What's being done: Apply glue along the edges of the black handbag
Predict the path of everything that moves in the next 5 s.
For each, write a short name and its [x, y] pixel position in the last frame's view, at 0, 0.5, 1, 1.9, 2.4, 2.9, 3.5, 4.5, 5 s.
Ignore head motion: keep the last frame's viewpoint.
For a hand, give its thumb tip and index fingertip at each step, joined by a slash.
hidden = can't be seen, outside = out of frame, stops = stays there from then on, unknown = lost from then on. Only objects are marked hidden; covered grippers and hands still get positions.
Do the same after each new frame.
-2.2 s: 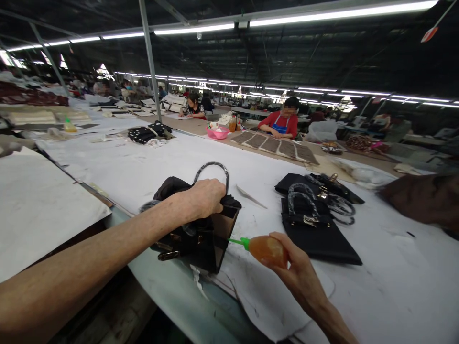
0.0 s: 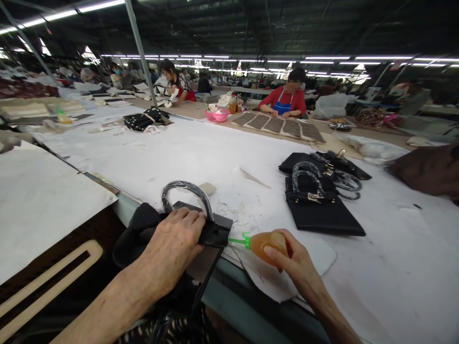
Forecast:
amber glue bottle with green nozzle: [267, 247] [265, 250] [265, 257] [261, 259] [261, 276] [261, 297] [257, 310] [261, 313] [264, 299]
left hand: [196, 241]/[205, 223] [195, 246]/[203, 229] [194, 246]/[204, 226] [193, 249]/[205, 230] [195, 249]/[203, 230] [197, 250]/[203, 232] [197, 249]/[203, 232] [197, 249]/[202, 233] [199, 247]/[204, 228]
right hand: [267, 246]/[269, 242] [264, 251]/[269, 246] [266, 254]/[270, 253] [263, 255]/[265, 255] [261, 273]/[262, 269] [263, 296]/[259, 288] [260, 307]/[256, 299] [264, 304]/[257, 301] [264, 298]/[264, 292]

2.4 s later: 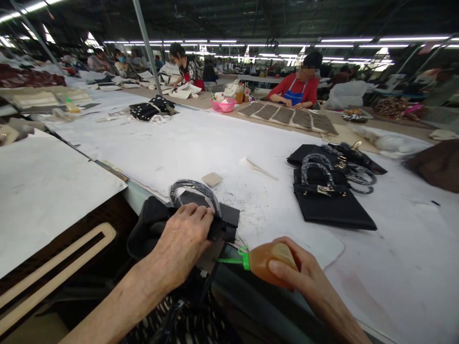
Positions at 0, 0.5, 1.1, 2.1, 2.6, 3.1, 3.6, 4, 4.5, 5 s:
amber glue bottle with green nozzle: [270, 263] [270, 282] [266, 294] [270, 297] [272, 284] [272, 258] [270, 247] [268, 236] [275, 255] [272, 296]
right hand: [270, 260]/[270, 257] [272, 281]/[267, 274] [269, 291]/[263, 284] [273, 288]/[264, 286] [273, 283]/[272, 277] [270, 257]/[275, 250] [265, 249]/[272, 237] [266, 240]/[272, 226] [275, 252]/[278, 246] [275, 298]/[269, 287]

